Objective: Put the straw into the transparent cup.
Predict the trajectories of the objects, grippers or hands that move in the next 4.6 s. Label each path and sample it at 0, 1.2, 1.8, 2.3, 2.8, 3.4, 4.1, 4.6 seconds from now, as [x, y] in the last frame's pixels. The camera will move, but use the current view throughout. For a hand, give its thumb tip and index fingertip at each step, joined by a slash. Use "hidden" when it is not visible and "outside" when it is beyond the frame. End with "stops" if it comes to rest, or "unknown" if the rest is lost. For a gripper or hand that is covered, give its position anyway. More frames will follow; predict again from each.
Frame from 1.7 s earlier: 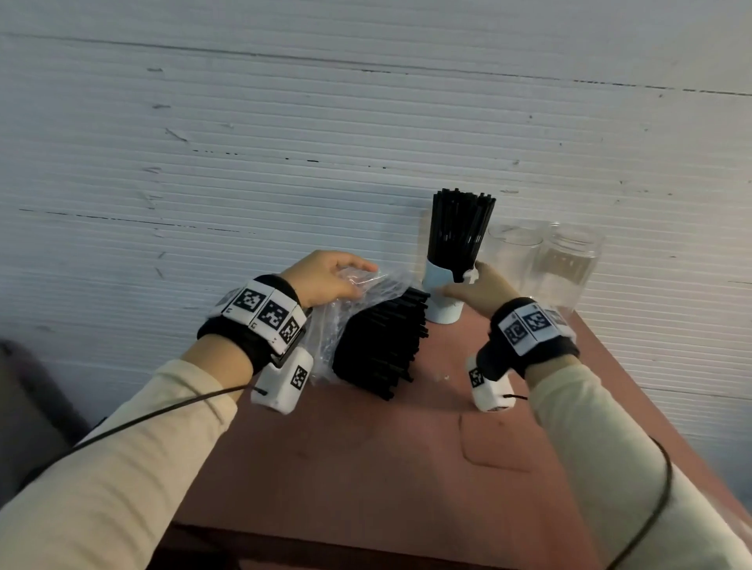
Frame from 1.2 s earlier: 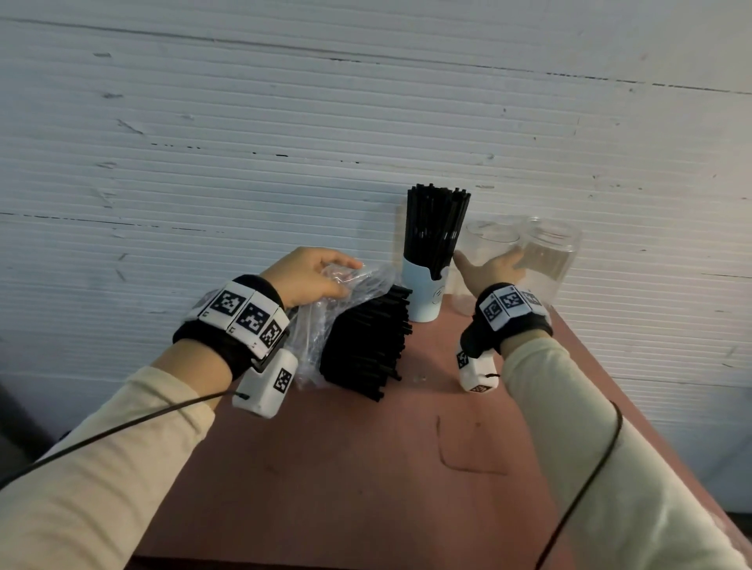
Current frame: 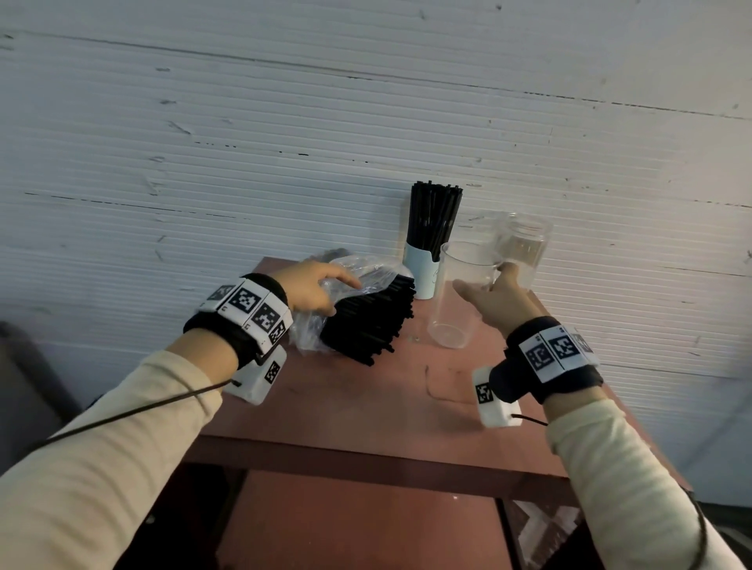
transparent plastic cup: [459, 295] [461, 319] [461, 319] [461, 319] [461, 319] [461, 319] [461, 319] [460, 300]
plastic bag of black straws: [355, 306] [317, 286] [327, 292] [334, 285] stops
bunch of black straws: hidden [330, 285] [357, 277] [421, 258] [436, 309] [434, 308] [484, 256] [511, 203]
left hand: [333, 308]/[361, 284] [308, 261]/[319, 236] [310, 268]/[320, 239] [424, 283]/[410, 275] [465, 339]/[460, 331] [465, 329]/[449, 340] [496, 306]/[494, 294] [482, 278]/[446, 232]
right hand: [462, 284]/[493, 269] [331, 291]/[314, 285] [362, 284]/[344, 281] [417, 272]/[394, 237] [430, 253]/[422, 241] [425, 250]/[429, 223] [458, 248]/[462, 249] [492, 194]/[504, 200]

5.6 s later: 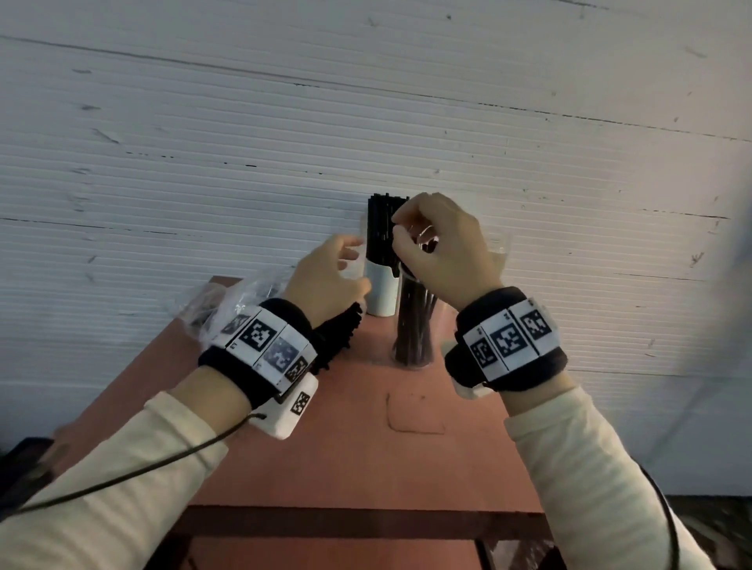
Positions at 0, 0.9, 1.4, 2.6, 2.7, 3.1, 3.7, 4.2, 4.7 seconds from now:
plastic bag of black straws: [259, 306] [252, 331] [252, 328] [263, 313] stops
bunch of black straws: hidden [278, 318] [286, 318] [372, 270] [369, 268] [369, 324] [368, 331] [405, 325] [494, 211]
left hand: [367, 279]/[362, 238] [255, 294]/[267, 260] [255, 295]/[268, 256] [388, 292]/[368, 299] [401, 281]/[379, 302] [406, 340]/[398, 335] [408, 361]/[395, 377] [431, 373]/[407, 389] [454, 308]/[397, 245]
right hand: [397, 230]/[395, 225] [267, 327]/[256, 301] [288, 329]/[266, 317] [370, 266]/[359, 215] [377, 222]/[373, 165] [341, 265]/[335, 249] [347, 282]/[338, 261] [371, 332]/[368, 283] [467, 190]/[478, 198]

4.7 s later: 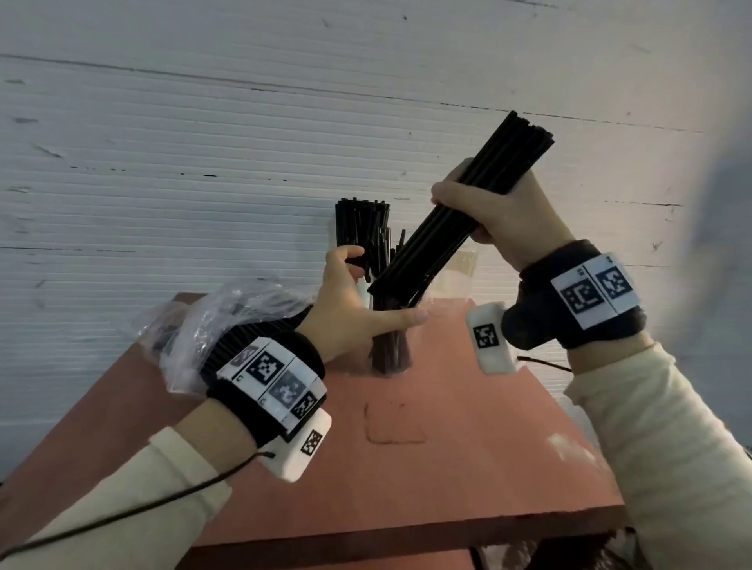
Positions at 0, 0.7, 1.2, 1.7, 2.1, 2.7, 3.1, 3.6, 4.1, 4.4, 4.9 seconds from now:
transparent plastic cup: [391, 335] [396, 320] [395, 320] [394, 322] [394, 325] [358, 324] stops
plastic bag of black straws: [229, 335] [229, 335] [229, 335] [229, 335] [229, 335] [229, 335] [233, 346] [216, 347] [226, 345] [226, 348] [227, 355]
bunch of black straws: [461, 212] [448, 191] [421, 238] [398, 297] [398, 297] hidden hidden hidden hidden hidden hidden
bunch of black straws: hidden hidden hidden hidden hidden hidden hidden [235, 344] [251, 336] [253, 340] [282, 331]
left hand: [427, 312]/[367, 251] [416, 306]/[389, 263] [415, 304]/[389, 262] [416, 306]/[393, 267] [416, 306]/[392, 266] [302, 291]/[299, 254] [226, 333]/[242, 290] [222, 309]/[235, 278] [224, 312]/[236, 276] [228, 311]/[239, 277] [242, 329]/[255, 271]
right hand: [431, 191]/[443, 199] [424, 165]/[438, 161] [395, 223]/[425, 227] [393, 211]/[404, 198] [401, 212]/[386, 212] [333, 247]/[322, 252] [232, 356]/[246, 355] [235, 350]/[224, 329] [248, 351]/[228, 330] [245, 359]/[215, 339] [285, 352]/[260, 347]

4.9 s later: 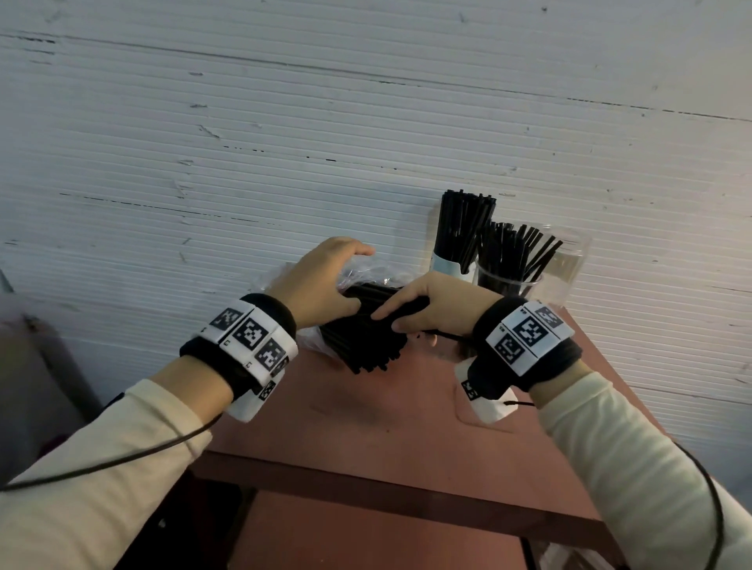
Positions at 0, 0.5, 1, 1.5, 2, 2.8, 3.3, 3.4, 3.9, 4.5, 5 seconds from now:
transparent plastic cup: [505, 294] [505, 294] [505, 294] [505, 294] [505, 294] [505, 294] [507, 307] [507, 309] [507, 317] stops
plastic bag of black straws: [355, 317] [353, 299] stops
bunch of black straws: [394, 306] [444, 308] [465, 264] [462, 323] [457, 332] [464, 330] [482, 342] [492, 327] [593, 196] [550, 220] [503, 289]
left hand: [358, 298]/[373, 249] [441, 325]/[434, 315] [510, 271]/[488, 294] [511, 322]/[503, 323] [497, 361]/[496, 353] [515, 342]/[495, 367] [529, 374]/[505, 388] [533, 364]/[509, 375] [535, 302]/[471, 234] [522, 303]/[498, 255] [523, 302]/[498, 254]
right hand: [394, 325]/[374, 317] [451, 331]/[418, 310] [525, 163]/[520, 107] [446, 252]/[439, 240] [460, 261]/[455, 263] [461, 266]/[458, 254] [464, 331]/[456, 310] [479, 307]/[478, 306] [596, 164]/[601, 165] [536, 198]/[546, 204] [517, 214]/[533, 170]

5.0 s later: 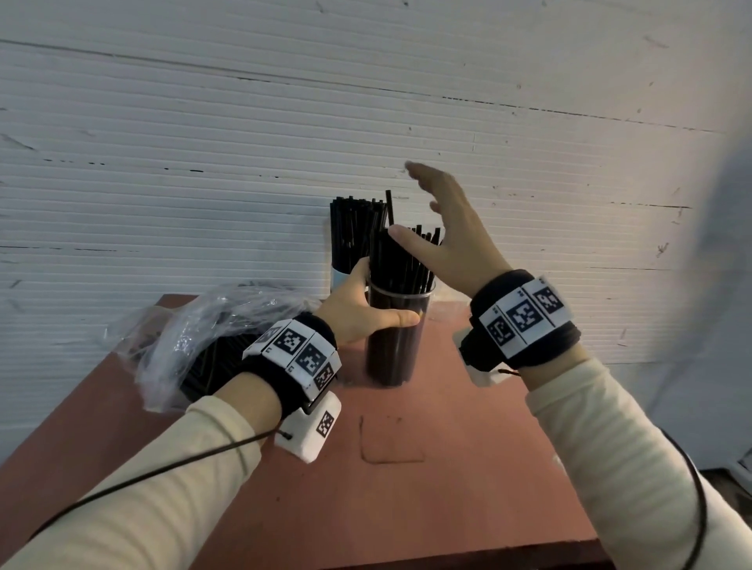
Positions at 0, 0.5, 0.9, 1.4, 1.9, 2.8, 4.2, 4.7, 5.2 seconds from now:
transparent plastic cup: [396, 337] [395, 341] [376, 338] stops
plastic bag of black straws: [209, 344] [209, 344] [209, 344] [196, 373] [174, 378] [181, 384] [215, 358] stops
bunch of black straws: hidden hidden hidden hidden [237, 356] [274, 341] [356, 354] [359, 326] [423, 276]
left hand: [418, 314]/[391, 264] [418, 317]/[386, 266] [311, 290]/[319, 260] [193, 341]/[244, 319] [200, 323]/[229, 289] [202, 321]/[219, 280] [403, 345]/[402, 339] [405, 351]/[379, 380] [448, 350]/[426, 309]
right hand: [394, 223]/[406, 174] [397, 230]/[383, 226] [360, 249]/[340, 244] [217, 367]/[233, 359] [236, 374]/[208, 347] [269, 364]/[240, 353] [334, 288]/[330, 269] [364, 271]/[406, 194] [382, 272]/[397, 280]

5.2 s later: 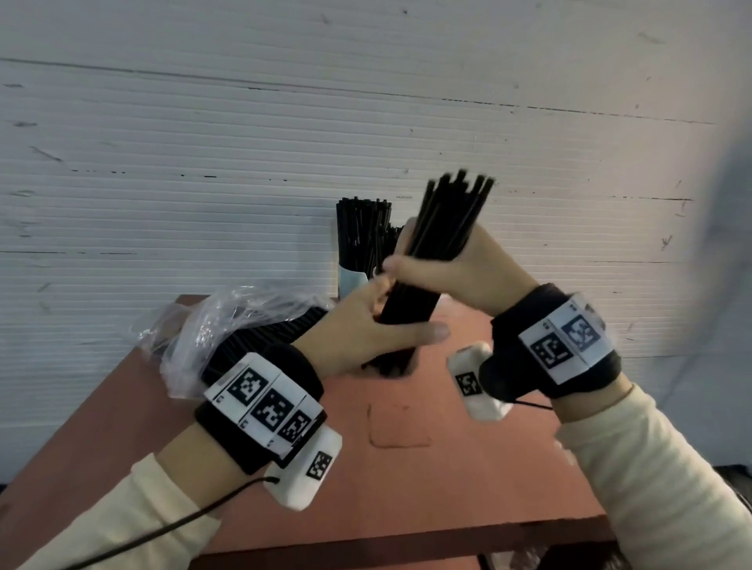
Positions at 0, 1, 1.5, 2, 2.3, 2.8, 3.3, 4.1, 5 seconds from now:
transparent plastic cup: [392, 353] [403, 321] [402, 324] [404, 328] [389, 326] stops
plastic bag of black straws: [229, 337] [229, 337] [229, 337] [229, 337] [229, 337] [225, 353] [210, 359] [221, 355] [217, 332]
bunch of black straws: [425, 268] [421, 238] [402, 282] [402, 288] hidden hidden hidden hidden hidden
bunch of black straws: hidden hidden hidden hidden hidden hidden [231, 363] [264, 340] [345, 330]
single black straw: hidden hidden hidden hidden hidden hidden hidden [299, 378] [332, 418]
left hand: [448, 335]/[429, 300] [424, 302]/[399, 261] [425, 301]/[398, 266] [416, 307]/[380, 253] [297, 268]/[314, 246] [226, 331]/[251, 301] [214, 323]/[241, 290] [212, 321]/[234, 285] [335, 346]/[335, 339]
right hand: [386, 263]/[399, 271] [384, 233]/[404, 233] [390, 236]/[379, 215] [388, 236]/[381, 202] [347, 248]/[335, 250] [228, 376]/[245, 355] [222, 384]/[216, 346] [259, 358]/[237, 342] [341, 353]/[321, 312]

